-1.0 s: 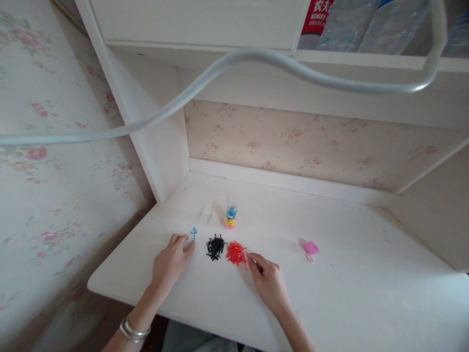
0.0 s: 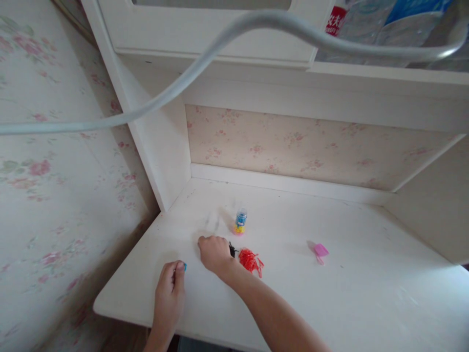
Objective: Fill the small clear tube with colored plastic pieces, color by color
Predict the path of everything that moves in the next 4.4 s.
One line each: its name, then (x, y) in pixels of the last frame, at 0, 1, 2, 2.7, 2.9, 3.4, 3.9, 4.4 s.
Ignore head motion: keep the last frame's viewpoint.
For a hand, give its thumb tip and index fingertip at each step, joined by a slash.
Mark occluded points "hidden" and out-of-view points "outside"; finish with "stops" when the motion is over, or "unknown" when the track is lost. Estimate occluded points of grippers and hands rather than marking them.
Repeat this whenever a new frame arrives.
blue plastic piece: (185, 266) (190, 265) (208, 251) (245, 211) hidden hidden hidden hidden
blue plastic piece: (216, 231) (243, 208) hidden hidden hidden hidden hidden hidden
blue plastic piece: (204, 239) (204, 239) (204, 239) (204, 239) (204, 239) (204, 239) (208, 235) (242, 207)
left hand: (183, 266)/(184, 268) (187, 266)/(189, 268) (206, 249)/(204, 251) (243, 208)/(243, 209) (240, 207)/(240, 208) (202, 240)/(201, 238) (208, 237)/(208, 239) (242, 209)/(242, 209)
right hand: (204, 247)/(203, 246) (247, 210)/(243, 211) (276, 256)/(272, 256) (274, 260)/(269, 260) stops

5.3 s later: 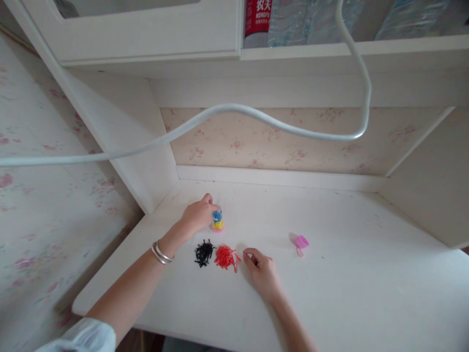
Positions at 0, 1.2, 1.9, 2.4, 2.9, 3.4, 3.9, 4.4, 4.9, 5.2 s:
small clear tube: (217, 219) (221, 222) (233, 233) stops
red plastic piece: hidden hidden hidden hidden (241, 261) (251, 235) (232, 222) hidden hidden hidden
red plastic piece: hidden hidden hidden hidden hidden (236, 263) (236, 263) (236, 263) (237, 262) (244, 233)
left hand: (208, 213)/(218, 215) (224, 221)/(219, 205) (236, 237)/(235, 216) (230, 270)/(232, 267) (233, 271)/(236, 272) (209, 278)/(214, 280) (205, 274)/(209, 280) stops
right hand: (247, 255)/(243, 256) (240, 265)/(236, 260) (246, 263)/(242, 262) (242, 264)/(236, 260) (247, 255)/(241, 257) (255, 236)/(252, 234) (234, 220)/(233, 220) (243, 241)/(241, 243) (242, 262)/(238, 267) (247, 236)/(245, 239)

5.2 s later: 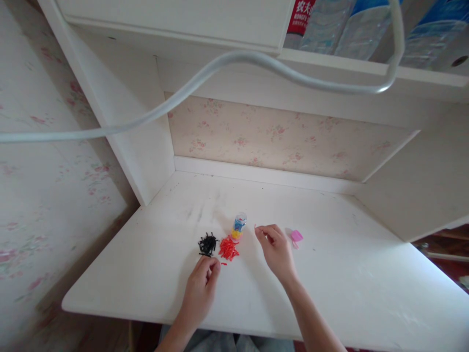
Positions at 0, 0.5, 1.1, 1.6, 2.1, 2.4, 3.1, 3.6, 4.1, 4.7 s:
red plastic piece: (255, 227) (240, 216) hidden hidden hidden hidden hidden hidden hidden hidden
red plastic piece: (224, 264) (224, 264) (224, 261) (237, 215) (243, 216) (243, 216) hidden hidden hidden hidden
red plastic piece: hidden hidden hidden hidden hidden hidden hidden (244, 245) (246, 213) (240, 217)
left hand: (219, 265)/(221, 270) (217, 264)/(219, 270) (219, 262)/(221, 268) (239, 213)/(240, 215) (243, 213)/(243, 216) (242, 214)/(243, 217) (226, 266)/(225, 265) (219, 260)/(221, 256) (213, 257)/(217, 254) (215, 259)/(218, 258)
right hand: (258, 230)/(254, 232) (245, 215)/(241, 220) (260, 230)/(256, 233) (260, 255)/(254, 260) (261, 256)/(253, 261) (261, 256)/(254, 261) (245, 251)/(239, 245) (249, 245)/(244, 249) (252, 212)/(248, 213) (243, 214)/(238, 218)

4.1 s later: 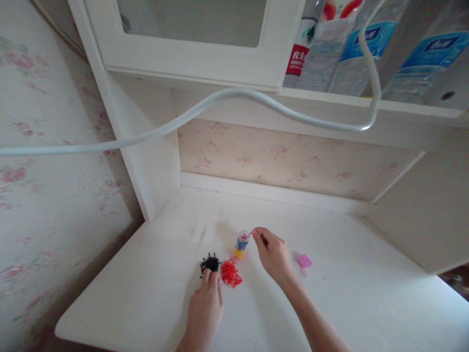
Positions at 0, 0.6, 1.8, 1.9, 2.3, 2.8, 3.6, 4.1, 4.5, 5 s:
red plastic piece: hidden hidden (244, 279) (246, 278) (248, 276) (249, 276) (250, 276) (259, 268) (251, 232) hidden
left hand: (214, 281)/(218, 277) (217, 283)/(220, 282) (221, 280)/(220, 279) (220, 278)/(220, 278) (223, 258)/(224, 262) (243, 230)/(241, 231) (234, 274)/(236, 272) (226, 282)/(228, 280) (225, 286)/(228, 286) (225, 285)/(227, 286)
right hand: (256, 233)/(251, 233) (247, 234)/(242, 239) (252, 281)/(246, 286) (253, 281)/(247, 285) (258, 279)/(251, 283) (258, 279)/(250, 284) (259, 279)/(251, 283) (265, 267)/(260, 273) (258, 231)/(253, 235) (256, 235)/(251, 239)

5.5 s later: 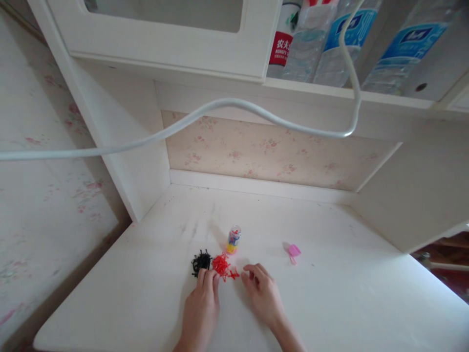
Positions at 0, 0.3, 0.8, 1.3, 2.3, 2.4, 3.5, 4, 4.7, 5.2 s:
red plastic piece: hidden hidden (241, 272) (244, 278) (252, 272) (253, 272) (237, 230) (236, 230) hidden hidden
left hand: (215, 278)/(217, 276) (215, 279)/(217, 278) (216, 278)/(217, 280) (217, 274)/(218, 278) (234, 225)/(235, 226) (231, 228)/(233, 229) (215, 281)/(219, 278) stops
right hand: (245, 272)/(242, 272) (241, 279)/(235, 274) (249, 276)/(243, 278) (252, 274)/(248, 285) (258, 272)/(251, 272) (258, 272)/(251, 272) (241, 228)/(237, 227) (240, 228)/(237, 223) (238, 239)/(232, 241) (248, 237)/(234, 232)

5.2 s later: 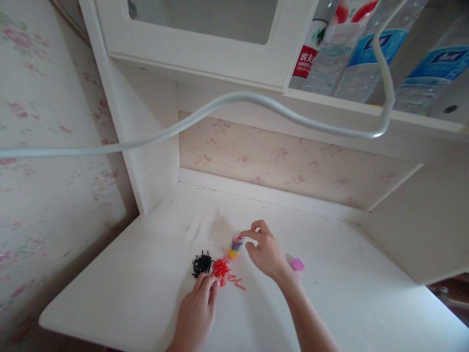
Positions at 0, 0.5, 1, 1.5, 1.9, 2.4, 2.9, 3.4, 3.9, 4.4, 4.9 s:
red plastic piece: (240, 286) (240, 286) (248, 289) (250, 288) (252, 280) (242, 231) hidden hidden hidden hidden hidden
red plastic piece: hidden hidden hidden hidden hidden (223, 290) (223, 290) (224, 297) (231, 295) (236, 276) (242, 257)
left hand: (216, 285)/(218, 284) (223, 270)/(225, 272) (239, 234)/(239, 233) (231, 270)/(231, 268) (218, 289)/(220, 284) (217, 289)/(218, 288) (214, 286)/(215, 286) (214, 285)/(215, 291) (236, 238)/(234, 239) (243, 230)/(242, 231) (227, 250)/(228, 249)
right hand: (252, 244)/(239, 237) (250, 295)/(244, 293) (259, 286)/(252, 291) (261, 285)/(255, 289) (262, 279)/(256, 284) (249, 232)/(245, 231) (251, 251)/(245, 254) (226, 298)/(221, 300) (235, 298)/(229, 300) (239, 298)/(232, 300) (242, 298)/(234, 301)

